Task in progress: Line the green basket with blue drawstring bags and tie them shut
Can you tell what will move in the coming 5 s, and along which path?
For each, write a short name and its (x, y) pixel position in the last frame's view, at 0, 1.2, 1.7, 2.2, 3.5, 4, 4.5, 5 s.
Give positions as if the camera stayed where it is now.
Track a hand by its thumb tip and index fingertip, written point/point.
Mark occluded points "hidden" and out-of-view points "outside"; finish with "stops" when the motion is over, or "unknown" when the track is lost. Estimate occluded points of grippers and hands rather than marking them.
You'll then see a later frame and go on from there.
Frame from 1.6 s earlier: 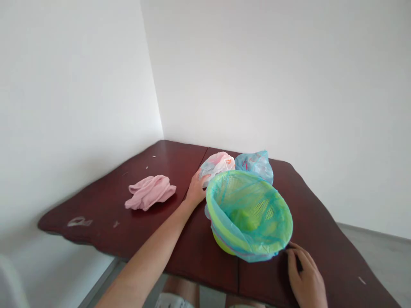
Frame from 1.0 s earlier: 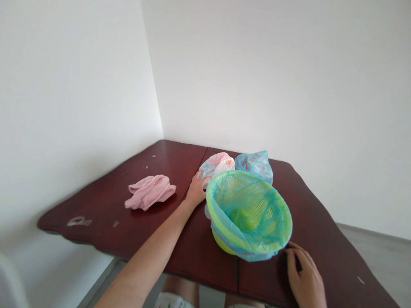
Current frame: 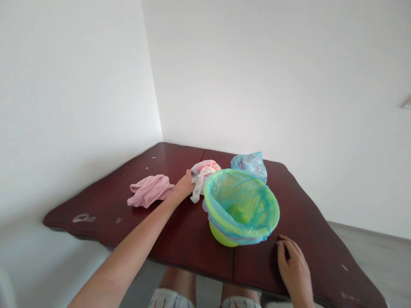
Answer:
right hand: (279, 243)/(277, 241) (293, 242)/(289, 234) (275, 260)/(272, 251) (263, 247)/(267, 235) (261, 235)/(257, 232) (271, 232)/(268, 229) (269, 227)/(267, 227) (277, 220)/(275, 218)

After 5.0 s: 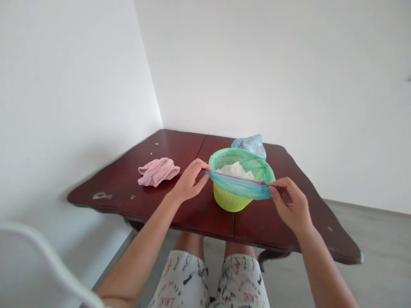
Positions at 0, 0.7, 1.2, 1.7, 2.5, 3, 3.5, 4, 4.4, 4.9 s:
blue drawstring bag: (241, 175) (241, 175) (243, 174) (246, 174) (245, 172) (247, 170) (243, 167) (244, 165) (250, 169) (249, 165)
left hand: (207, 174)/(210, 172) (202, 158)/(207, 160) (210, 155)/(209, 156) (213, 148)/(207, 149) (221, 135)/(213, 136) (224, 134)/(217, 134) (228, 138)/(231, 141) (226, 132)/(229, 132) (205, 140)/(207, 134) (204, 122)/(197, 135)
right hand: (271, 189)/(270, 187) (264, 180)/(268, 174) (272, 170)/(275, 170) (274, 161)/(275, 161) (258, 154)/(262, 152) (263, 144)/(270, 144) (262, 139)/(265, 138) (273, 137)/(275, 136) (298, 142)/(301, 136) (300, 134)/(305, 123)

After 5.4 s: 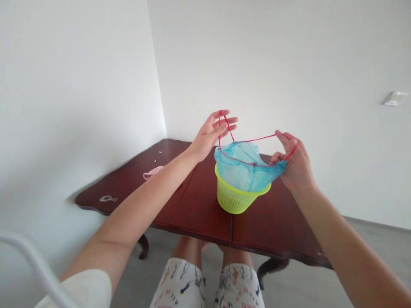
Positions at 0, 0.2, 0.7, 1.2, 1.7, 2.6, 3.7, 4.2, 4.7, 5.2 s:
blue drawstring bag: (247, 170) (247, 173) (248, 176) (245, 175) (245, 175) (241, 176) (240, 176) (240, 176) (238, 179) (238, 179)
left hand: (228, 122)/(231, 115) (263, 145)/(255, 119) (274, 140)/(265, 151) (261, 136)/(262, 147) (255, 132)/(252, 142) (242, 127)/(247, 141) (244, 123)/(239, 146) (246, 125)/(247, 144) (265, 159)/(251, 149) (249, 138)/(243, 158)
right hand: (290, 138)/(282, 135) (285, 135)/(278, 125) (268, 137)/(257, 131) (259, 144)/(260, 141) (264, 142)/(265, 144) (261, 152)/(268, 155) (256, 154)/(257, 160) (235, 160)/(238, 161) (245, 154)/(244, 167) (247, 152)/(246, 147)

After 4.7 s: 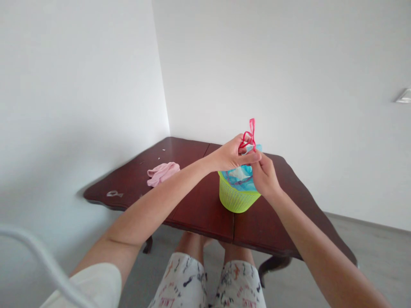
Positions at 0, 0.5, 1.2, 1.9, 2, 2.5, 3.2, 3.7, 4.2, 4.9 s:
blue drawstring bag: (240, 175) (240, 175) (242, 176) (241, 173) (243, 173) (243, 175) (246, 174) (245, 178) (243, 177) (241, 185)
left hand: (269, 155)/(254, 146) (252, 135)/(246, 155) (242, 128)/(249, 162) (253, 140)/(248, 153) (255, 148)/(249, 151) (250, 150)/(270, 152) (242, 167)/(239, 160) (250, 160)/(248, 169) (239, 197)/(239, 183) (230, 194)/(232, 194)
right hand: (248, 151)/(247, 164) (250, 149)/(249, 145) (257, 140)/(257, 150) (251, 158)/(247, 155) (251, 150)/(247, 148) (242, 145)/(244, 157) (270, 143)/(266, 149) (240, 186)/(241, 156) (250, 175)/(249, 173) (243, 185)/(232, 179)

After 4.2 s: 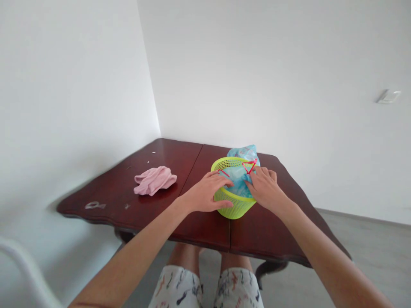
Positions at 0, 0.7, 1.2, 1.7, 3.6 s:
blue drawstring bag: (238, 181) (235, 188) (245, 168) (239, 114) (218, 154)
pink cloth: (155, 181) (155, 181) (155, 181) (155, 181) (163, 187)
left hand: (234, 205)/(234, 189) (225, 201)/(227, 201) (226, 202)/(229, 198) (213, 213)/(207, 191) (165, 192)/(162, 185)
right hand: (245, 179)/(245, 177) (239, 189)/(227, 184) (253, 148)/(256, 150) (236, 129)/(237, 122) (276, 231)/(273, 230)

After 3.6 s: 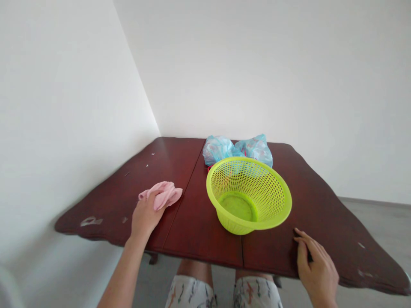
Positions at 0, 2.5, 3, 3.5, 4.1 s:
green plastic basket: (247, 196) (247, 196) (247, 196) (244, 201) (244, 208)
pink cloth: (162, 194) (242, 290) (242, 245) (242, 200) (250, 205)
right hand: (300, 243)/(294, 239) (231, 286)/(241, 258) unknown

